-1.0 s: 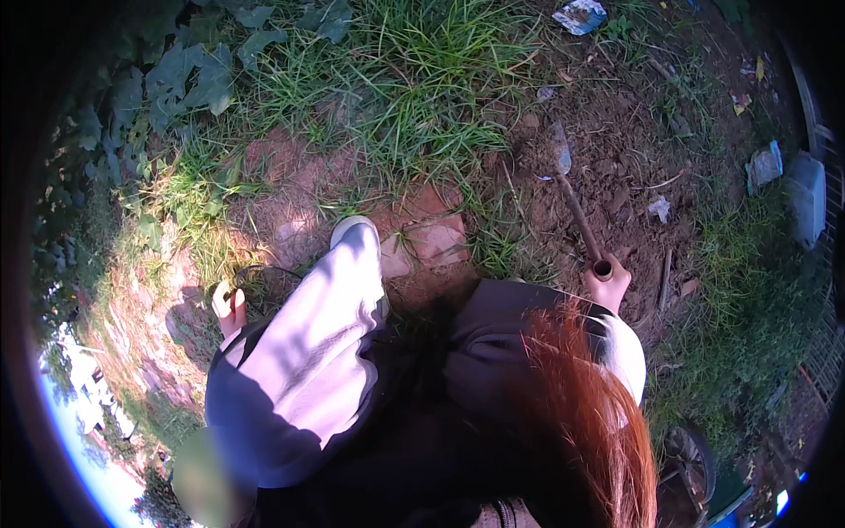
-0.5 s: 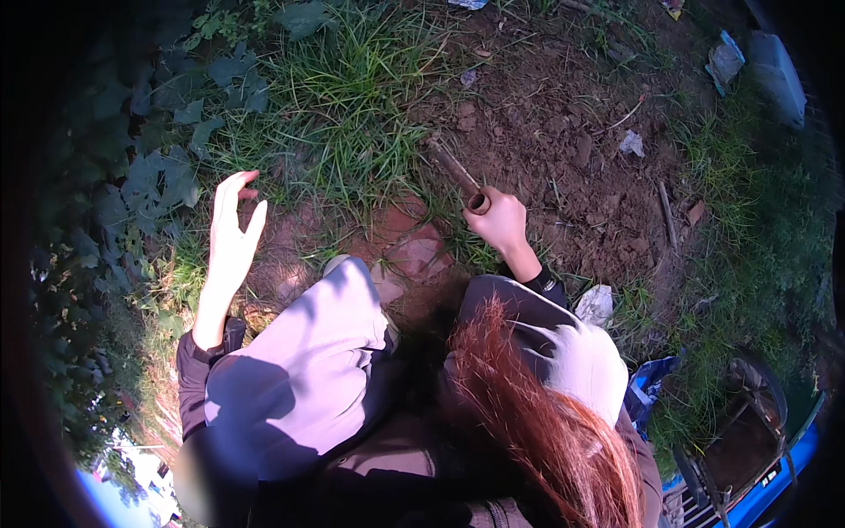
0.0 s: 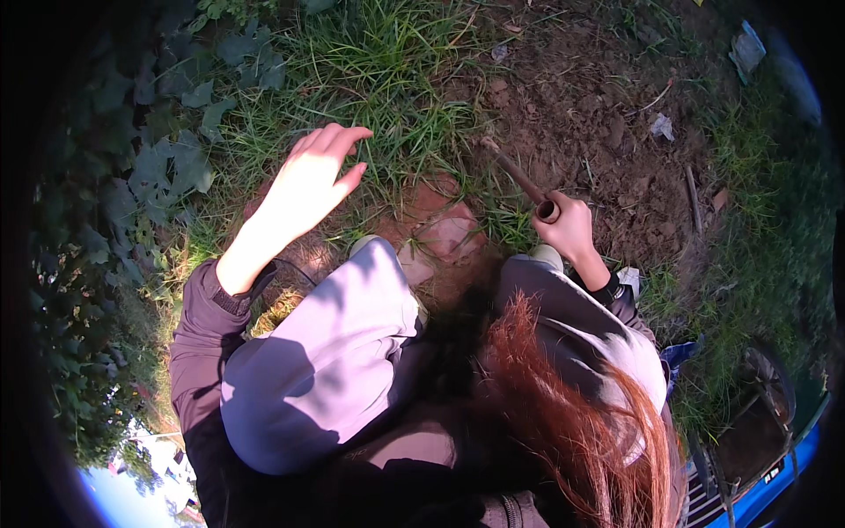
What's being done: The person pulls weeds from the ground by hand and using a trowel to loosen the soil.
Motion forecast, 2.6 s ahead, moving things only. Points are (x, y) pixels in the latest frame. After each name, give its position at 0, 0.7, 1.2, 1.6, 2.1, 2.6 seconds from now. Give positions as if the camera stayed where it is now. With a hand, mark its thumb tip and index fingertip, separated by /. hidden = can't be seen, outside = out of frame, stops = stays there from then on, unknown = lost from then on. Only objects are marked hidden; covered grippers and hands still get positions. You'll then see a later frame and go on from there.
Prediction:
rusty trowel with tubular handle: (512, 169) (503, 164) (505, 169) (540, 185) (585, 187) (556, 212)
clump of green grassy weeds: (425, 121) (425, 121) (436, 121) (420, 132) (431, 172) (398, 149)
left hand: (361, 166)/(369, 132) (448, 113)/(422, 93) (421, 127)/(419, 123) (400, 139)/(399, 142) (408, 196)/(407, 195) (380, 155)/(374, 158)
right hand: (537, 214)/(546, 206) (527, 208)/(531, 204) (526, 216)/(533, 208) (572, 232)/(578, 222) (597, 247)/(608, 231) (587, 287)/(594, 268)

